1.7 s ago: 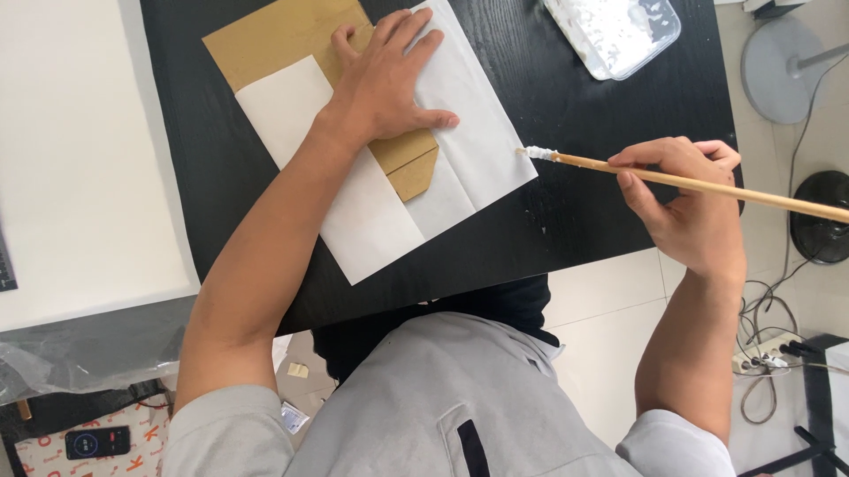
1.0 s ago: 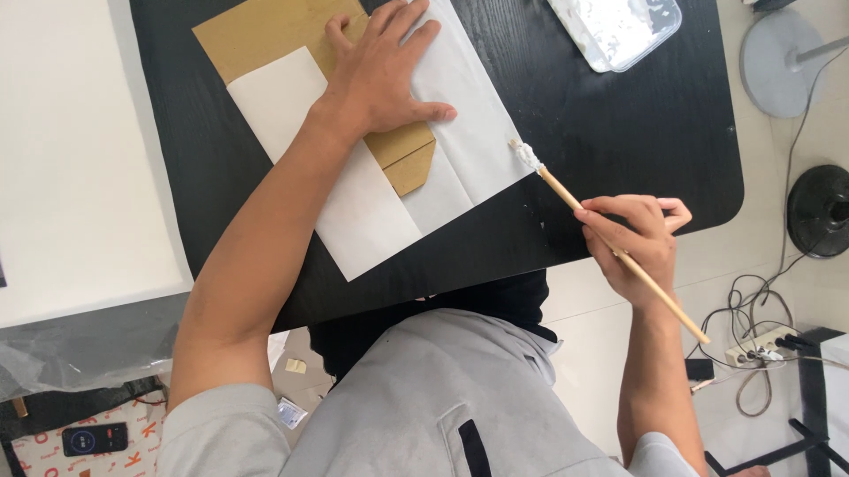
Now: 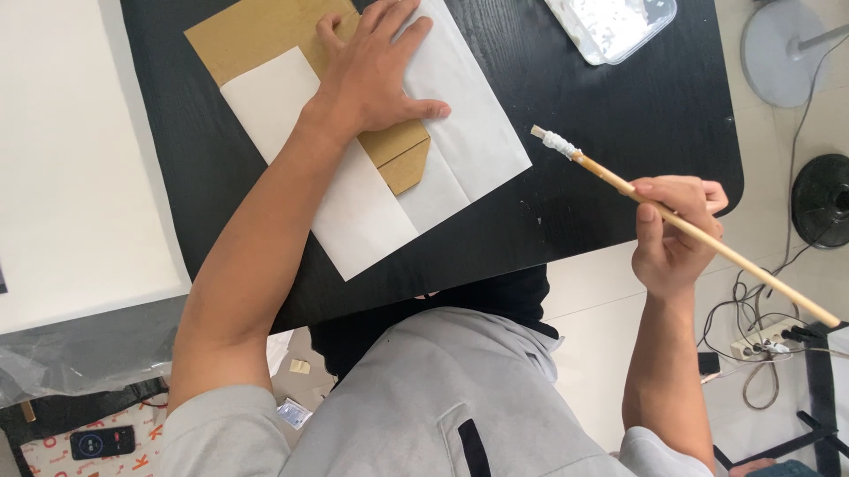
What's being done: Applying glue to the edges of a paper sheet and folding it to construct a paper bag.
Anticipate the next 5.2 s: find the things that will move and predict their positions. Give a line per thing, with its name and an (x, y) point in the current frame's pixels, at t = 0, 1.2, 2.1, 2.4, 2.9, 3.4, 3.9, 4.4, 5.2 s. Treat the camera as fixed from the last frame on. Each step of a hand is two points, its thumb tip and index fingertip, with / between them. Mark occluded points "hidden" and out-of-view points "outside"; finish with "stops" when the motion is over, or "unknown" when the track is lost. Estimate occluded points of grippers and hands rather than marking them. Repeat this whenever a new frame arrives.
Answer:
wooden glue brush: (683, 225) (703, 165) (700, 146) (690, 151) (751, 108) outside outside (696, 66) (696, 66)
left hand: (448, 106)/(426, 27) (446, 107)/(426, 29) (446, 107)/(425, 30) (446, 105)/(427, 29) (447, 109)/(425, 33) (538, 95)/(510, 78) outside outside (498, 437)/(480, 378)
right hand: (643, 201)/(636, 194) (624, 142)/(611, 154) (614, 136)/(603, 154) (603, 127)/(594, 131) (729, 86)/(708, 92) outside outside (656, 103)/(701, 57) (511, 223)/(491, 209)

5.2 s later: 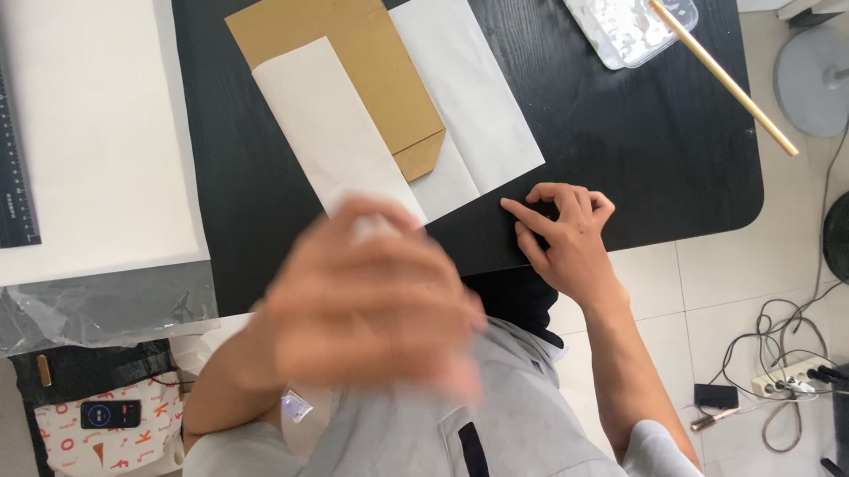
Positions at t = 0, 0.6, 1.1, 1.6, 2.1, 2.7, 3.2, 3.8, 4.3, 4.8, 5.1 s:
white paper sheet: (381, 143) (381, 143) (381, 143) (385, 138) (391, 134) (407, 127) (421, 119) (421, 114) (434, 102) stops
brown cardboard template: (342, 42) (342, 42) (342, 42) (343, 36) (342, 32) (339, 27) (334, 29) (331, 36) (319, 47) stops
left hand: (487, 392)/(475, 335) (328, 159)/(332, 143) (291, 155)/(286, 144) (315, 165)/(318, 148) (310, 164)/(321, 149) (325, 171)/(335, 156) (348, 167)/(360, 163) (404, 168)/(400, 148) (414, 162)/(421, 130) stops
right hand: (523, 220)/(504, 204) (522, 219)/(499, 194) (524, 217)/(504, 190) (544, 215)/(514, 174) (571, 108)/(577, 70) (515, 12)/(511, 33) outside/(506, 9) (452, 62)/(462, 69) (445, 93)/(451, 100) (444, 93)/(456, 106) (446, 92)/(456, 109)

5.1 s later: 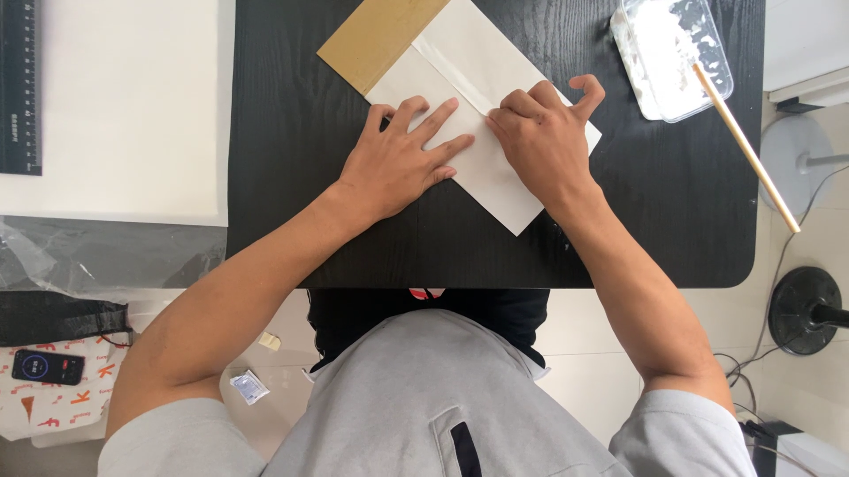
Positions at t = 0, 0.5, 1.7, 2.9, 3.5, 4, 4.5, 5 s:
white paper sheet: (482, 114) (482, 125) (490, 111) (461, 134) (432, 135) stops
brown cardboard template: (379, 37) (382, 30) (375, 35) (386, 16) outside outside outside (410, 1)
left hand: (453, 168)/(468, 136) (451, 166)/(468, 134) (426, 122)/(410, 125) (383, 95)/(427, 86) (373, 69)/outside (399, 38)/(401, 32) (547, 436)/(577, 422) outside/(526, 468)
right hand: (497, 107)/(503, 124) (419, 89)/(434, 36) (426, 117)/(446, 59) (575, 182)/(576, 163) (441, 63)/(415, 32) (435, 65)/(424, 36) (423, 143)/(426, 41) (431, 160)/(429, 58)

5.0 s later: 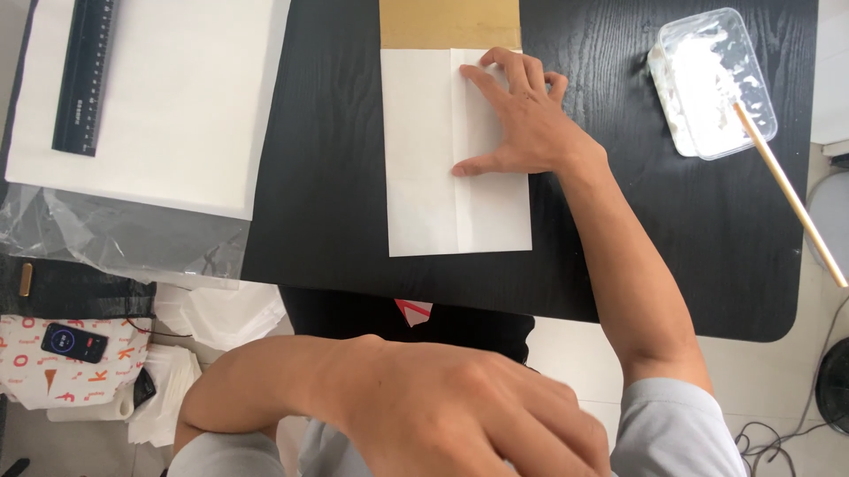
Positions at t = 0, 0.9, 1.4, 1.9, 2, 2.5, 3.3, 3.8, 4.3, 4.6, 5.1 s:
brown cardboard template: (450, 23) (452, 17) (450, 19) (445, 23) (445, 25) (456, 38) (459, 41) (441, 22) (435, 11) (438, 14) (440, 18)
left hand: outside (429, 80)/(439, 70) (430, 82)/(442, 57) (454, 103)/(453, 62) (454, 102)/(454, 62) (456, 101)/(451, 62) (452, 93)/(450, 57) (449, 109)/(433, 39) (446, 106)/(434, 45) stops
right hand: (455, 175)/(462, 77) (455, 102)/(463, 52) (460, 104)/(471, 48) (447, 149)/(462, 71) (445, 179)/(459, 73) (459, 246)/(457, 129) (465, 274)/(465, 245) (473, 121)/(453, 91) (467, 86)/(446, 48) stops

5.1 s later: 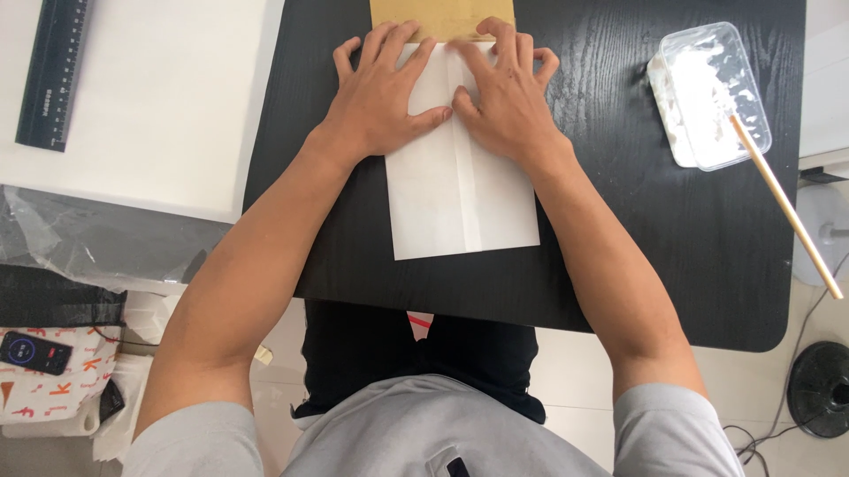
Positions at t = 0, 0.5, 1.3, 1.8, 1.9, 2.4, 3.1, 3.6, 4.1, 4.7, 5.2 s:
brown cardboard template: (443, 17) (443, 19) (443, 15) (442, 16) (442, 16) (442, 20) (442, 16) (443, 15) (444, 11) (426, 10) (432, 14)
left hand: (449, 105)/(433, 45) (432, 91)/(431, 44) (433, 94)/(437, 59) (437, 101)/(449, 86) (436, 102)/(448, 88) (435, 100)/(447, 85) (435, 98)/(446, 84) (436, 99)/(447, 85) (449, 103)/(446, 88) (441, 114)/(444, 77) (463, 152)/(464, 68)
right hand: (467, 90)/(453, 50) (468, 89)/(447, 52) (467, 89)/(458, 45) (467, 103)/(458, 48) (459, 120)/(459, 50) (444, 160)/(453, 49) (444, 159)/(460, 45) (444, 160)/(459, 44) (435, 194)/(425, 154) outside (500, 113)/(501, 122)

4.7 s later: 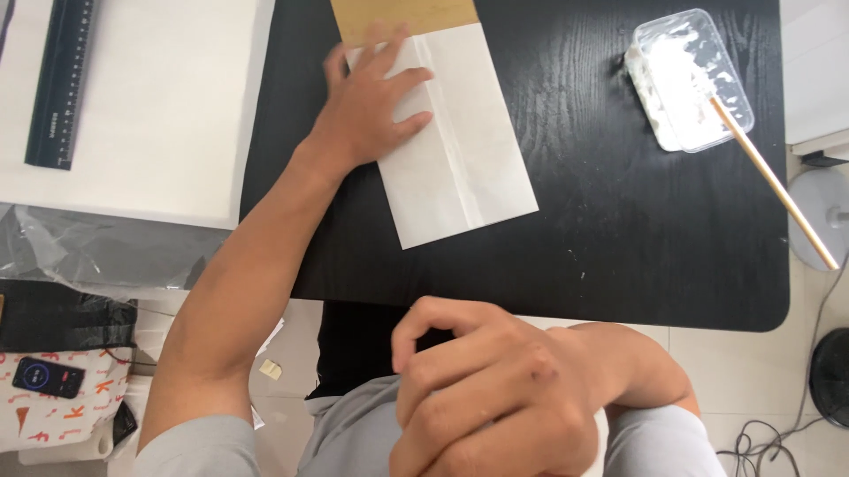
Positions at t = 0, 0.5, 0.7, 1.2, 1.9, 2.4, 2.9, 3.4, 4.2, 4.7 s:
brown cardboard template: (406, 16) (411, 19) (410, 9) (412, 11) (398, 25) (372, 33) (369, 37) (368, 36) (362, 38) (360, 39)
left hand: (427, 113)/(427, 78) (450, 149)/(447, 68) (443, 140)/(442, 75) (449, 112)/(433, 61) (452, 138)/(430, 59) (447, 113)/(433, 66) (439, 107)/(429, 64) (433, 106)/(428, 64) (427, 108)/(428, 68) (427, 110)/(429, 69)
right hand: (445, 473)/(450, 473) (478, 104)/(480, 112) (476, 124)/(470, 99) (480, 124)/(472, 102) (489, 206)/(480, 178) (501, 264)/(500, 229) (505, 256)/(503, 226) (479, 268)/(493, 223) (441, 269)/(465, 220) (432, 247)/(449, 201)

